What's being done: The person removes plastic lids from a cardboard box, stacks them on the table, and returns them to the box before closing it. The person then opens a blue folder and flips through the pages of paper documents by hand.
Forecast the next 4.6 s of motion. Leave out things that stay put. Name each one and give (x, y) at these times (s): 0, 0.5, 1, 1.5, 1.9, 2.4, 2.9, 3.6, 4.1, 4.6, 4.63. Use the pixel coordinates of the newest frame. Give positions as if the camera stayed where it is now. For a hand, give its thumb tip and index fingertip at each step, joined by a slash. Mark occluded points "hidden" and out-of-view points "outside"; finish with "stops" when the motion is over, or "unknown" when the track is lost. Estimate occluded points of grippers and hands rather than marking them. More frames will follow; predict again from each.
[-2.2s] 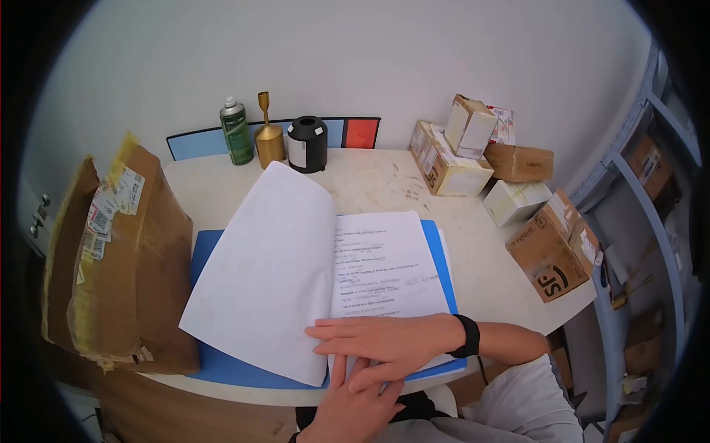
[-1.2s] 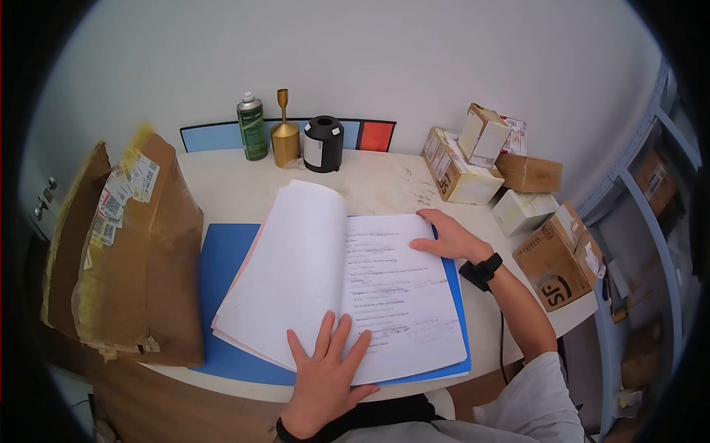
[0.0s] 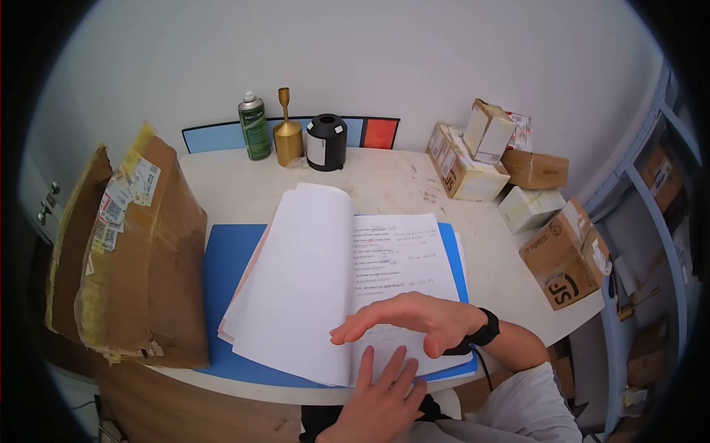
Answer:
left hand: (420, 414)/(418, 384) (386, 390)/(376, 336) (386, 388)/(375, 337) (422, 439)/(433, 403) (380, 391)/(370, 339) (382, 390)/(370, 338) (381, 391)/(370, 338) (381, 391)/(369, 339) (387, 412)/(379, 369) (374, 391)/(367, 338) (374, 391)/(367, 339)
right hand: (433, 352)/(346, 324) (413, 256)/(424, 215) (415, 257)/(424, 224) (378, 400)/(333, 354) (417, 252)/(424, 214) (424, 252)/(431, 215) (422, 249)/(427, 218) (414, 246)/(421, 212) (415, 312)/(397, 275) (390, 288)/(384, 246) (398, 271)/(398, 231)

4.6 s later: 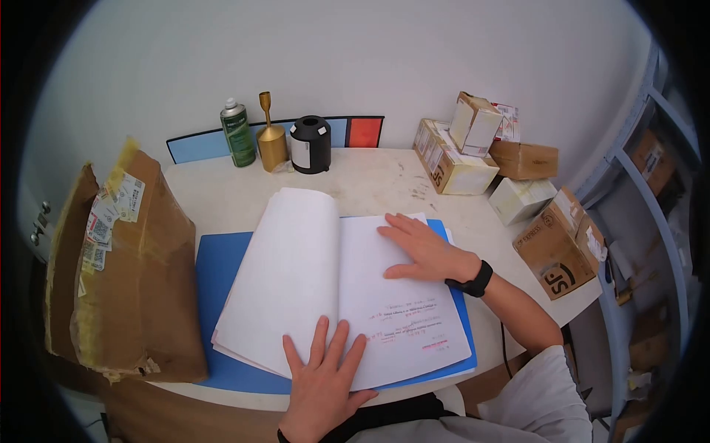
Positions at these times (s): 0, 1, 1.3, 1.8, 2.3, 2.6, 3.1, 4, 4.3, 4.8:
stack of paper documents: (338, 293) (338, 293) (339, 292) (340, 293) (337, 293) (338, 292) (351, 294) (337, 292) (338, 292) (388, 297)
left hand: (374, 394)/(362, 343) (379, 393)/(363, 341) (378, 403)/(364, 353) (389, 396)/(381, 357) (376, 394)/(360, 346) (376, 394)/(359, 346) outside/(399, 412) (382, 397)/(359, 339) (387, 395)/(360, 340) (421, 375)/(419, 332)
right hand: (390, 272)/(387, 231) (412, 243)/(422, 210) (425, 284)/(398, 262) (369, 322)/(349, 281) (408, 248)/(418, 210) (415, 257)/(416, 237) (399, 401)/(345, 364) (400, 251)/(408, 211) (402, 249)/(412, 212) (409, 222)/(413, 207)

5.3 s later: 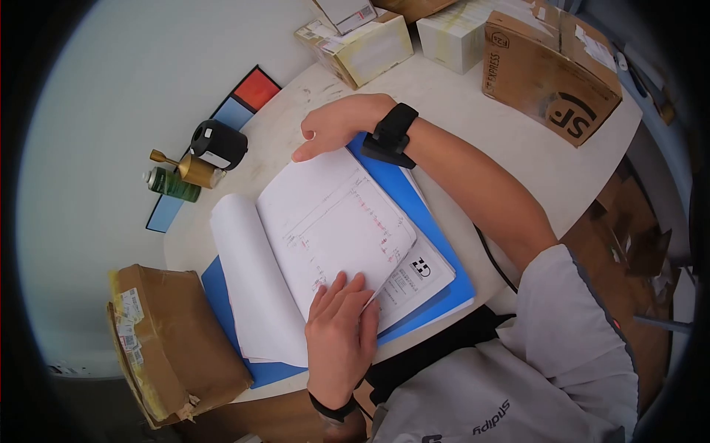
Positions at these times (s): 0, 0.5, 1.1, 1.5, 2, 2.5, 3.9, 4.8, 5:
stack of paper documents: (316, 260) (313, 256) (306, 250) (303, 248) (309, 249) (284, 260) (315, 245) (308, 268) (297, 267)
left hand: (366, 304)/(362, 288) (243, 374)/(235, 371) (388, 333)/(350, 280) (355, 316)/(344, 296) (248, 370)/(237, 368) (215, 383)/(202, 354) (264, 334)/(261, 327) (304, 380)/(300, 394) (369, 341)/(331, 311)
right hand: (301, 159)/(318, 137) (317, 135)/(331, 134) (311, 132)/(327, 131) (247, 121)/(296, 158) (277, 131)/(298, 167) (310, 355)/(283, 307) (320, 117)/(318, 122) (326, 136)/(338, 124) (325, 134)/(338, 120)

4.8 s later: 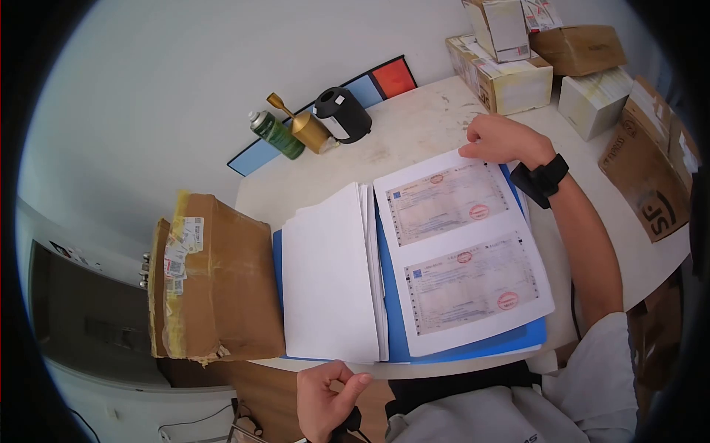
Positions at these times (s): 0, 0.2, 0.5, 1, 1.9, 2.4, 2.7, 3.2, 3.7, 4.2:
stack of paper documents: (405, 266) (409, 263) (411, 259) (418, 262) (413, 259) (403, 262) (419, 261) (411, 262) (422, 260) (409, 267)
left hand: (369, 371)/(354, 384) (452, 353)/(431, 315) (475, 357)/(460, 303) (423, 328)/(418, 311) (475, 353)/(438, 302) (306, 350)/(314, 326) (315, 353)/(354, 351) (471, 353)/(462, 306) (402, 324)/(399, 318) (332, 349)/(341, 347)
right hand: (469, 152)/(479, 144) (469, 150)/(481, 141) (461, 145)/(476, 135) (437, 97)/(430, 140) (454, 164)/(457, 156) (461, 180)/(473, 161) (468, 164)/(472, 145) (459, 151)/(464, 143) (458, 112)/(468, 147) (475, 168)/(469, 164)

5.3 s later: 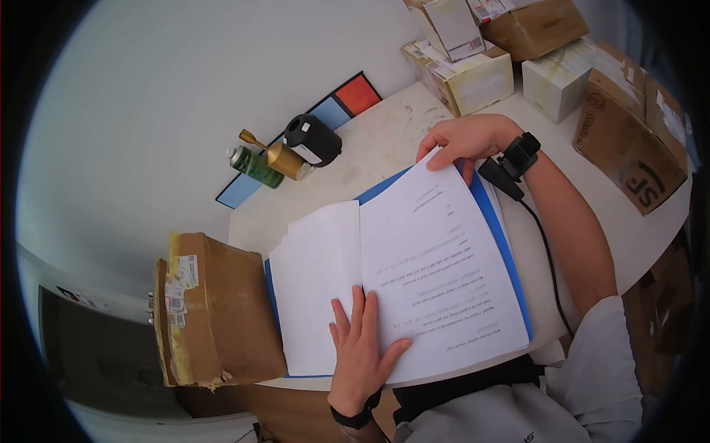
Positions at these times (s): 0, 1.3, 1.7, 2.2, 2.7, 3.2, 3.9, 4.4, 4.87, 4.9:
dark blue folder: (368, 291) (368, 291) (368, 291) (368, 291) (368, 291) (368, 291) (368, 291) (406, 280) (363, 293) (359, 293)
stack of paper documents: (383, 277) (412, 273) (389, 281) (379, 284) (393, 276) (382, 284) (377, 274) (318, 296) (312, 302) (310, 302)
left hand: (411, 340)/(370, 297) (389, 340)/(388, 342) (301, 361)/(323, 373) (417, 382)/(400, 366) (340, 347)/(346, 346) (324, 380)/(335, 391) (417, 358)/(405, 335) (284, 372)/(277, 356) (298, 367)/(292, 349) (299, 365)/(293, 348)
right hand: (428, 169)/(426, 169) (416, 124)/(428, 172) (425, 174)/(424, 172) (433, 182)/(429, 176) (414, 125)/(429, 173) (439, 184)/(432, 179) (416, 143)/(420, 160) (415, 160)/(433, 149) (396, 162)/(412, 168) (396, 165)/(411, 171)

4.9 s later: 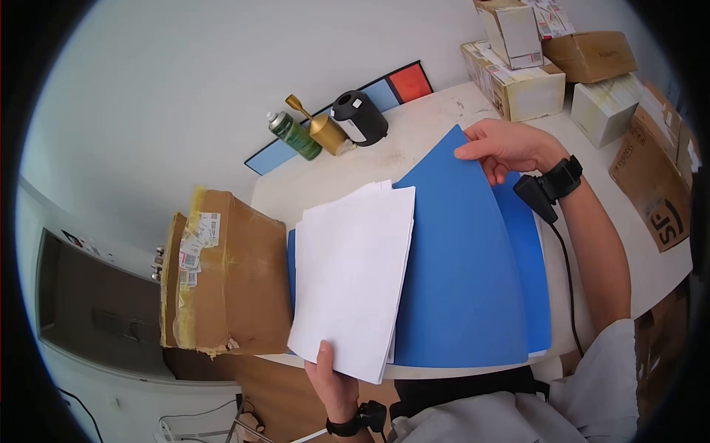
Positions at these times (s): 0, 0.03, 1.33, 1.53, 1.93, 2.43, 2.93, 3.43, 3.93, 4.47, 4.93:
dark blue folder: (427, 271) (425, 271) (329, 274) (335, 272) (340, 285) (333, 284) (310, 238) (279, 269) (281, 278) (300, 279) (295, 264)
stack of paper documents: (352, 277) (349, 277) (268, 286) (261, 286) (305, 280) (314, 277) (275, 237) (189, 265) (184, 275) (204, 286) (214, 274)
left hand: (316, 344)/(310, 325) (317, 343)/(312, 324) (286, 336)/(278, 328) (295, 334)/(272, 326) (287, 333)/(282, 328) (288, 316)/(291, 322) (275, 307)/(273, 291) (199, 328)/(195, 299) (178, 335)/(178, 312) (219, 348)/(220, 327) (257, 356)/(249, 332)
right hand: (455, 152)/(467, 161) (455, 154)/(466, 164) (336, 317)/(312, 265) (326, 280)/(338, 233) (335, 304)/(320, 262) (340, 233)/(359, 205) (315, 232)/(311, 218) (273, 287)/(273, 250) (262, 286)/(260, 242) (281, 288)/(280, 239) (296, 282)/(296, 240)

